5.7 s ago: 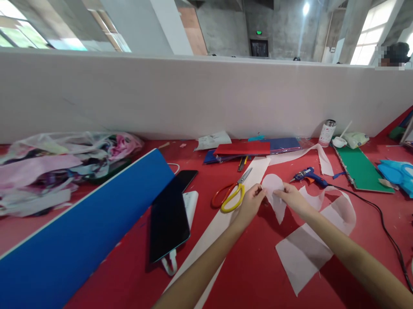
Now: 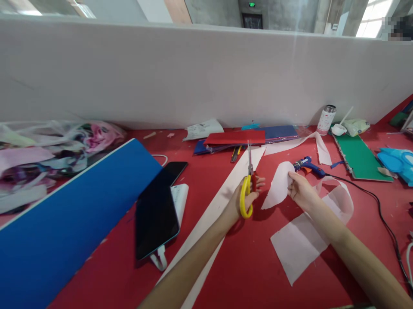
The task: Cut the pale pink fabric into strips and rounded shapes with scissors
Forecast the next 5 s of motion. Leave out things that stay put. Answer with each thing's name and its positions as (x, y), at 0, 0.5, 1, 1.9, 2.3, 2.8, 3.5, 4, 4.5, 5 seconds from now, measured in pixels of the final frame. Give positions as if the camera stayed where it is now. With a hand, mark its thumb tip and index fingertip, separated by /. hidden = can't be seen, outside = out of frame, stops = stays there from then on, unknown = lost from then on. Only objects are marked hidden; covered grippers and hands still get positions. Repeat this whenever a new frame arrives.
red and yellow handled scissors: (249, 179) (255, 183) (260, 183) (254, 185) (263, 190) stops
pale pink fabric petal: (279, 185) (277, 190) (272, 193) (301, 164) (305, 163) stops
left hand: (259, 191)/(260, 181) (270, 193)/(264, 189) (269, 196)/(262, 190) (251, 199)/(259, 180) (256, 198)/(263, 185) (261, 195)/(263, 186) (261, 196)/(264, 186) stops
right hand: (287, 172)/(289, 177) (283, 177)/(286, 183) (278, 183)/(279, 188) (300, 166)/(301, 165) (303, 166)/(303, 166) (303, 166)/(304, 167) stops

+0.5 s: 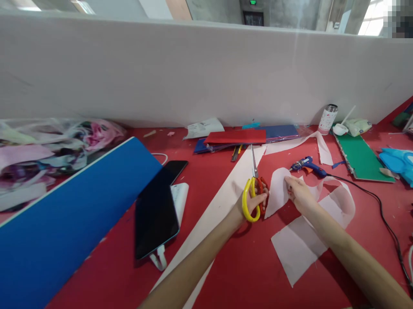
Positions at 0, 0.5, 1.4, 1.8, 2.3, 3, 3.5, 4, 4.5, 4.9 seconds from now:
red and yellow handled scissors: (255, 183) (260, 183) (254, 185) (263, 190) stops
pale pink fabric petal: (277, 191) (273, 193) (302, 164) (306, 164) stops
left hand: (271, 193)/(264, 189) (270, 196)/(262, 190) (251, 199)/(260, 180) (257, 198)/(264, 185) (261, 195)/(264, 186) (261, 196)/(265, 186) (260, 197)/(266, 187) (261, 197)/(266, 187) (261, 196)/(265, 189) (262, 196)/(265, 190)
right hand: (284, 177)/(286, 183) (279, 183)/(280, 188) (302, 166)/(302, 165) (304, 166)/(304, 166) (304, 167)/(305, 167) stops

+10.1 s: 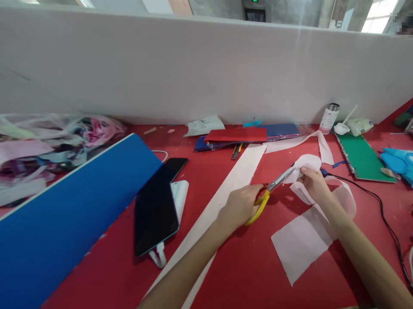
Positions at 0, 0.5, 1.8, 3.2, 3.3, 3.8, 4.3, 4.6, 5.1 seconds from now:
pale pink fabric petal: (302, 166) (302, 166) (300, 167) (299, 168) (299, 168) (297, 168) (295, 169) stops
right hand: (301, 169)/(301, 168) (301, 168)/(301, 167) (297, 173)/(300, 173) (298, 172)/(300, 172) (298, 172)/(299, 172) (295, 174)/(295, 171) (293, 176)/(293, 172) stops

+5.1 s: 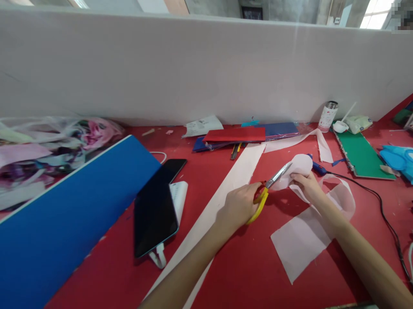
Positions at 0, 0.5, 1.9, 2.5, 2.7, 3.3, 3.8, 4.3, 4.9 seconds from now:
red and yellow handled scissors: (266, 188) (266, 188) (267, 187) (267, 188) (267, 188) (267, 187) (263, 184) (251, 181) (242, 185)
pale pink fabric petal: (292, 169) (292, 170) (290, 173) (290, 173) (289, 174) (289, 175) (289, 175) (281, 183) (267, 184)
left hand: (263, 192)/(263, 187) (263, 192)/(263, 188) (263, 192)/(263, 188) (264, 192)/(262, 187) (263, 192)/(262, 187) (263, 192)/(263, 189) (260, 190)/(257, 185) (251, 185)/(245, 184) (260, 185)/(257, 192)
right hand: (290, 176)/(290, 173) (291, 175)/(290, 172) (288, 178)/(287, 172) (287, 178)/(286, 174) (287, 179)/(285, 175) (286, 179)/(284, 175) (287, 179)/(286, 174) (281, 185)/(284, 190) (274, 189)/(279, 198)

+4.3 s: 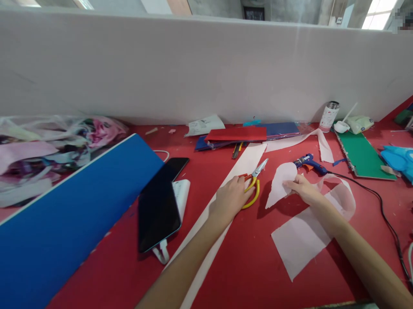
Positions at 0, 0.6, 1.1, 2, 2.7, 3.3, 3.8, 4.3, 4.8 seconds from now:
red and yellow handled scissors: (252, 180) (244, 183) stops
pale pink fabric petal: (281, 182) (268, 183) (273, 188) (289, 240) (284, 227) (276, 246) (278, 244) (268, 196) (284, 197)
wide pale pink fabric strip: (314, 227) (314, 227) (314, 227) (322, 225) (308, 222) (281, 204) (284, 211) (284, 231) (283, 238)
left hand: (252, 184)/(246, 182) (261, 184)/(258, 190) (269, 189)/(264, 195) (287, 235)/(284, 240) (288, 221)/(282, 227) (286, 234)/(276, 235) (278, 235)/(272, 237) (267, 190)/(260, 195) (280, 196)/(276, 202)
right hand: (282, 184)/(285, 190) (275, 187)/(279, 196) (296, 168)/(294, 174) (336, 175)/(333, 174) (308, 150)/(308, 154) (288, 120)/(291, 127) (291, 149)/(295, 151) (287, 161)/(288, 161) (290, 176)/(288, 174)

